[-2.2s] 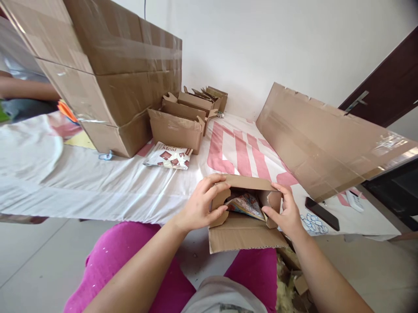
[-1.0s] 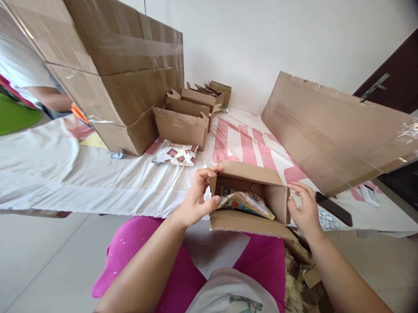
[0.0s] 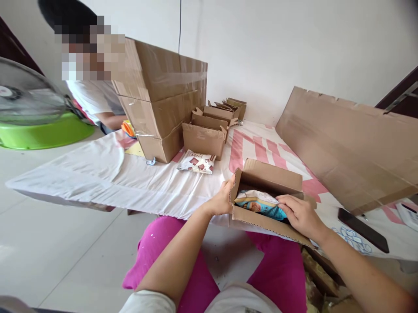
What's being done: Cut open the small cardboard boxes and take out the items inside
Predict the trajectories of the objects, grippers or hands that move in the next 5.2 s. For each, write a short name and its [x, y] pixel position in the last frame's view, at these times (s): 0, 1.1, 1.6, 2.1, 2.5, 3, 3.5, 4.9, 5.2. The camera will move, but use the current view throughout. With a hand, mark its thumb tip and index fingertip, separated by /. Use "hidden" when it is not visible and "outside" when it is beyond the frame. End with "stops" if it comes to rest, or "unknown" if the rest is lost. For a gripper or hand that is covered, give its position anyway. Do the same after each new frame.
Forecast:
small open cardboard box: [269, 200] hidden [254, 174] [257, 176] [265, 174] stops
colorful snack packet: [261, 205] hidden [271, 208] [264, 208] [264, 208] [265, 208] [264, 208] [270, 207] [270, 207]

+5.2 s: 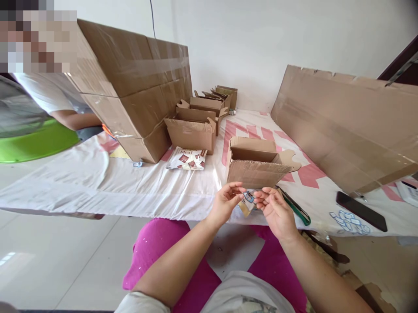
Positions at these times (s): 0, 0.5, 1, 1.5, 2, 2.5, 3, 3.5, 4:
left hand: [244, 195]/[242, 185] [244, 202]/[250, 196] [240, 191]/[232, 187] [241, 192]/[233, 188] [241, 194]/[230, 189] [249, 202]/[238, 197] [255, 214]/[256, 206] [268, 236]/[275, 226] [277, 239]/[281, 234]
right hand: [270, 195]/[263, 191] [256, 208]/[252, 195] [255, 204]/[250, 195] [250, 206]/[244, 195] [241, 212]/[238, 194] [250, 205]/[248, 206] [319, 219]/[322, 216] [339, 229]/[337, 229] [341, 253]/[343, 259]

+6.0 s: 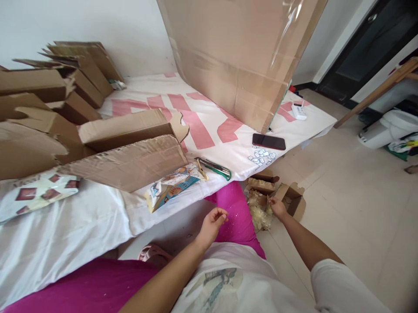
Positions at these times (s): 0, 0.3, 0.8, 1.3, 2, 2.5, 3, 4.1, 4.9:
left hand: [228, 214]/[226, 215] [227, 215]/[225, 216] [226, 218]/[224, 219] [227, 218]/[225, 220] [227, 218]/[225, 220] [251, 189]/[246, 187] [250, 180]/[242, 180] [245, 195]/[239, 194] [245, 182]/[241, 182]

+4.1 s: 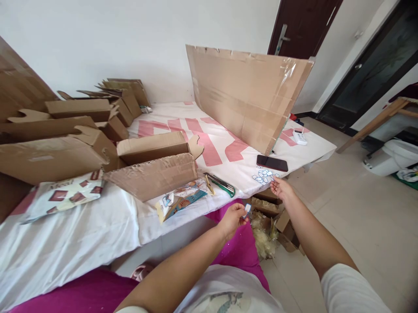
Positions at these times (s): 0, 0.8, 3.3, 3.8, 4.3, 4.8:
left hand: [249, 212]/[243, 211] [250, 199]/[245, 199] unknown
right hand: [274, 175]/[273, 179] [264, 174]/[269, 177] [256, 174]/[261, 173] [260, 175]/[263, 173] [258, 181]/[261, 176] [256, 180]/[259, 174]

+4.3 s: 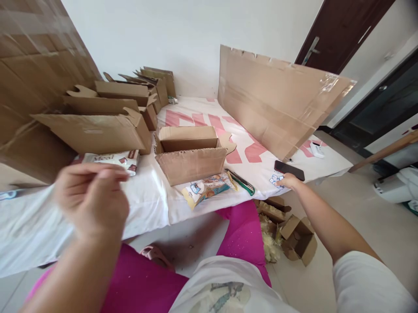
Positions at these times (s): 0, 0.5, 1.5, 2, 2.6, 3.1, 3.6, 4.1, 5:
bunch of small blue-and-white labels: [277, 179] [277, 179] [276, 174] [260, 169] [259, 169] [258, 173] stops
left hand: [111, 157]/[112, 160] [234, 194]/[229, 196] [270, 181]/[266, 177] [260, 168]/[260, 166] [255, 165]/[255, 165] [256, 169]/[254, 168] unknown
right hand: [274, 186]/[277, 181] [273, 184]/[276, 178] [271, 174]/[276, 171] [258, 170]/[259, 165] [269, 172]/[269, 169] [272, 183]/[275, 178] [259, 174]/[259, 172] [269, 172]/[270, 171] [263, 178]/[259, 177]

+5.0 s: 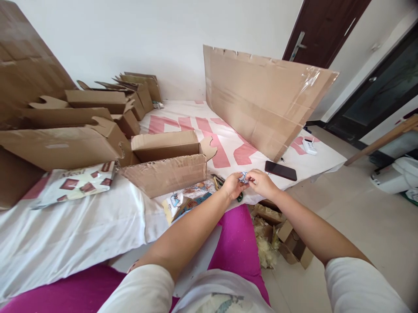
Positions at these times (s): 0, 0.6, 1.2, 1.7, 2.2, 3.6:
left hand: [243, 176]/[242, 172] [246, 183]/[240, 172] [248, 184]/[242, 174] [247, 185]/[240, 173] stops
right hand: [251, 181]/[246, 181] [259, 183]/[256, 179] [252, 183]/[253, 182] [265, 191]/[265, 187] [262, 190]/[264, 189] [245, 181]/[247, 180]

